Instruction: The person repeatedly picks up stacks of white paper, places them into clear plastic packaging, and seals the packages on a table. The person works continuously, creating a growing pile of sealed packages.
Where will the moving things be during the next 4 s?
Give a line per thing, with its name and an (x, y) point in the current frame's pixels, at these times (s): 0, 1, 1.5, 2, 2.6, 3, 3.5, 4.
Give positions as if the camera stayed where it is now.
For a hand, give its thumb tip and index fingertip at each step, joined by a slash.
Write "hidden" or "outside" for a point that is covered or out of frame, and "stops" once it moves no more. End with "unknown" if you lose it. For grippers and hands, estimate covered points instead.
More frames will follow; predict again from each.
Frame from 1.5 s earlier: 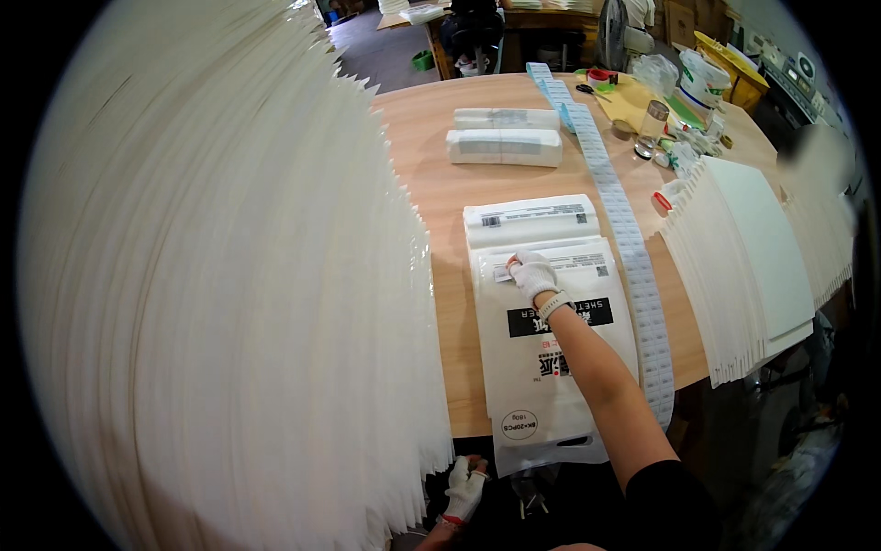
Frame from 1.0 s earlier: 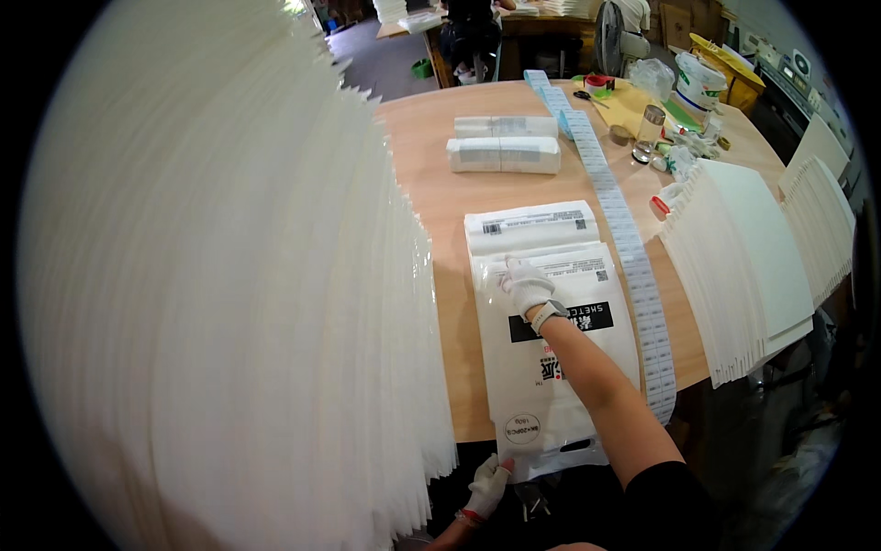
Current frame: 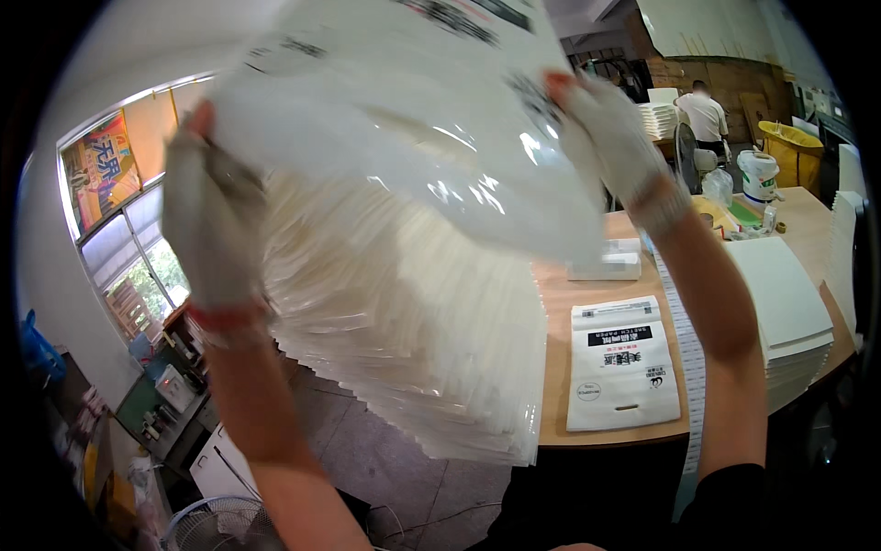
printed plastic sketch paper bag: (621, 364) (621, 364) (621, 364) (621, 364) (625, 360) (610, 347) (651, 310) (640, 388)
bundle of white paper sheets: (782, 287) (783, 288) (773, 326) (723, 391) (656, 445) (654, 417) (660, 348) (642, 396)
left hand: (199, 133)/(220, 112) (482, 491)/(486, 485) (712, 401)/(722, 404) (673, 476)/(686, 435) (637, 371)/(632, 378) (662, 347)/(658, 347) (617, 413)/(608, 391) (635, 453)/(639, 454)
right hand: (563, 94)/(548, 95) (769, 342)/(775, 317) (755, 374)/(758, 369) (695, 443)/(698, 433) (668, 478)/(679, 474) (651, 412)/(663, 411) (664, 356)/(670, 350) (642, 452)/(646, 447)

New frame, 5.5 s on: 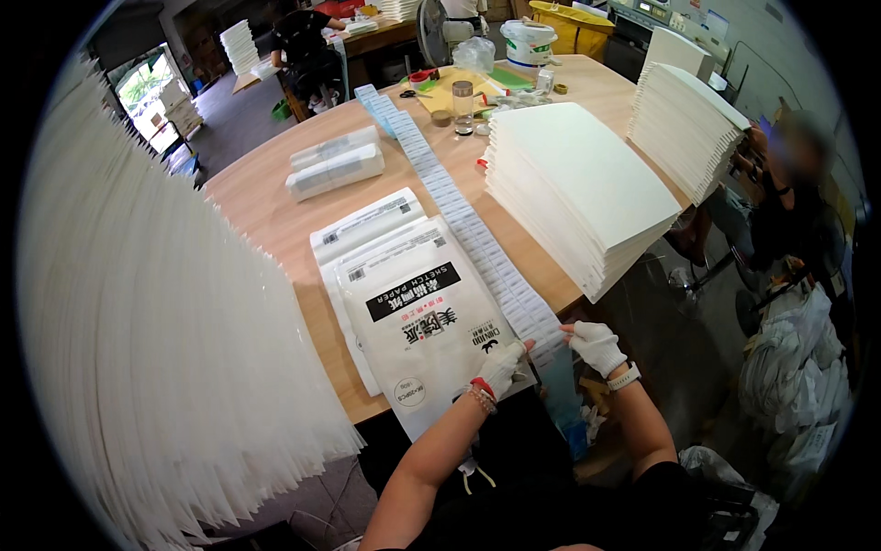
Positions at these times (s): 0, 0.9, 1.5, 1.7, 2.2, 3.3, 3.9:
bundle of white paper sheets: (429, 328) (429, 328) (429, 328) (432, 324) (411, 331) hidden hidden
long blue strip of sticker labels: (468, 227) (436, 201) stops
small white sticker label: (548, 344) (363, 276) (365, 277) (365, 276) hidden hidden hidden
left hand: (530, 339)/(526, 351) (405, 471)/(408, 469) (411, 448)/(411, 444) (425, 437)/(426, 434) (389, 399)/(391, 388) unknown
right hand: (571, 339)/(563, 329) (367, 269)/(369, 271) (366, 269)/(370, 271) (363, 275)/(370, 270) (473, 310)/(479, 299) unknown

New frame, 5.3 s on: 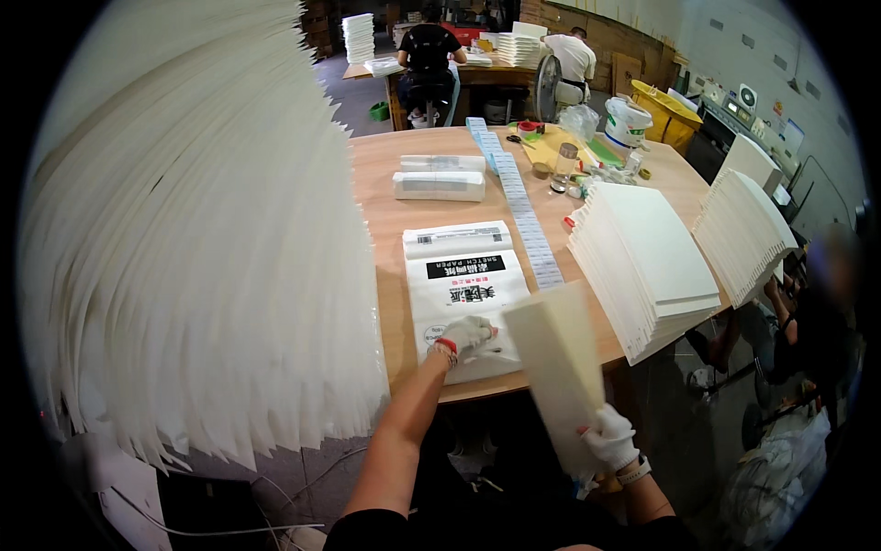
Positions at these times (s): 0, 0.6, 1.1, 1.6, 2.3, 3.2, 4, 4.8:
printed plastic sketch paper bag: (471, 298) (471, 297) (480, 258) (545, 229) (493, 331) (479, 337) stops
bundle of white paper sheets: (562, 375) (537, 378) (510, 326) (551, 244) (493, 333) (479, 337) stops
long blue strip of sticker labels: (531, 234) (531, 234) (531, 234) (531, 234) (531, 234) (548, 270) stops
left hand: (494, 330)/(486, 337) (506, 288)/(502, 290) (533, 288)/(533, 275) (501, 364)/(486, 343) (496, 412)/(497, 411) (450, 457)/(451, 453) (579, 401)/(578, 403) (579, 400)/(577, 405)
right hand: (580, 428)/(586, 417) (546, 399)/(561, 395) (504, 305)/(517, 296) (586, 291)/(591, 277) (503, 386)/(503, 377) (586, 397)/(595, 389) (592, 413)/(591, 405) (590, 414)/(589, 407)

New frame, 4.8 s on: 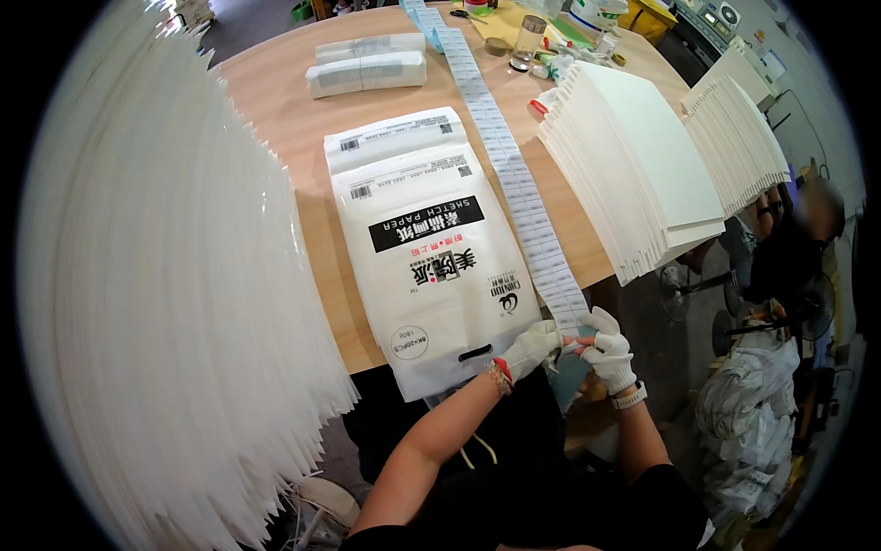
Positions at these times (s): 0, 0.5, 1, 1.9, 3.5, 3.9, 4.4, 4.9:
bundle of white paper sheets: (658, 142) (658, 142) (658, 142) (658, 142) (658, 142) (655, 149) (650, 264) (607, 263)
long blue strip of sticker labels: (511, 168) (494, 132) stops
small white sticker label: (570, 336) (490, 257) (365, 195) (362, 198) hidden hidden hidden hidden
left hand: (568, 335)/(565, 340) (521, 357)/(511, 332) (394, 410)/(378, 400) (412, 388)/(417, 382) (244, 464)/(238, 448) (424, 401)/(418, 392) (612, 332)/(610, 300) (534, 371)/(539, 336)
right hand: (581, 351)/(580, 343) (505, 252)/(501, 250) (369, 187)/(370, 190) (386, 185)/(399, 171) (549, 288)/(540, 268) (656, 216)/(665, 193) (664, 355)/(663, 338) (582, 333)/(588, 318)

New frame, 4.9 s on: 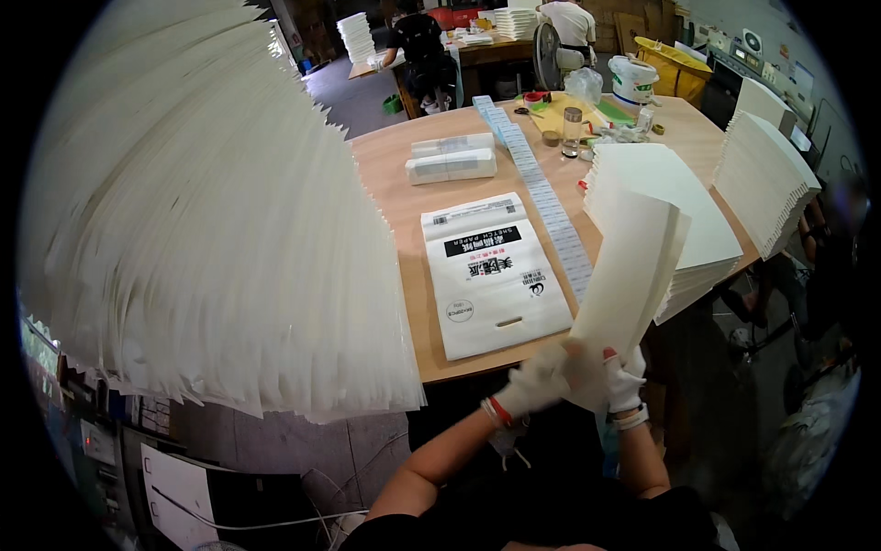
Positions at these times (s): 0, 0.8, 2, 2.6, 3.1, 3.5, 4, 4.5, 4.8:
printed plastic sketch paper bag: (493, 273) (491, 266) (529, 175) (515, 294) (512, 306) (506, 313) stops
bundle of white paper sheets: (626, 292) (548, 343) (553, 220) (520, 304) (512, 306) (506, 313) stops
long blue strip of sticker labels: (551, 211) (551, 211) (551, 211) (551, 211) (551, 211) (572, 242) (562, 232) (549, 211) (549, 211)
small white sticker label: hidden hidden hidden hidden hidden hidden (609, 347) (543, 297) (465, 264)
left hand: (568, 382)/(573, 353) (523, 247)/(520, 253) (528, 315)/(510, 294) (541, 364)/(548, 363) (476, 392)/(469, 386) (509, 419)/(514, 408) (603, 339)/(604, 343) (550, 366)/(545, 353) (449, 416)/(447, 415)
right hand: (607, 348)/(613, 337) (554, 364)/(572, 361) (588, 276)/(599, 254) (543, 363)/(544, 344) (560, 396)/(559, 379) (618, 361)/(630, 347) (618, 352)/(616, 342) (553, 290)/(550, 290) (467, 254)/(467, 258)

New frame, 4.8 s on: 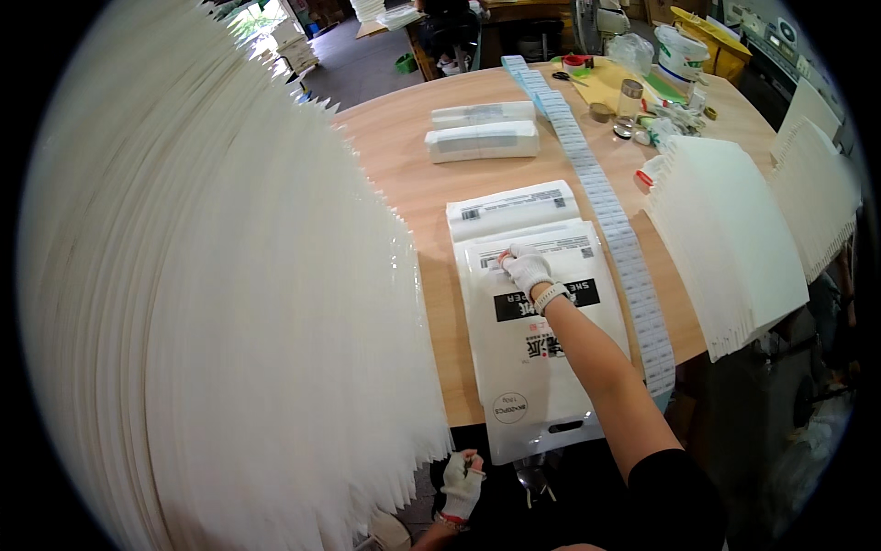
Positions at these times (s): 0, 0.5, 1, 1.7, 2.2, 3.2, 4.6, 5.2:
printed plastic sketch paper bag: (549, 339) (549, 339) (547, 339) outside hidden hidden hidden hidden
printed plastic sketch paper bag: hidden hidden hidden (652, 441) (652, 441) (652, 441) (541, 315) (557, 272)
bundle of white paper sheets: (549, 339) (549, 339) (547, 339) outside hidden hidden hidden hidden
bundle of white paper sheets: (746, 220) (746, 220) (746, 220) (746, 220) (746, 220) (763, 224) (601, 401) (584, 291)
left hand: (478, 457)/(475, 453) (479, 456)/(476, 452) (497, 445)/(498, 452) unknown
right hand: (503, 259)/(502, 263) (498, 256)/(498, 257) (515, 251)/(525, 246) (687, 282)/(658, 216) unknown

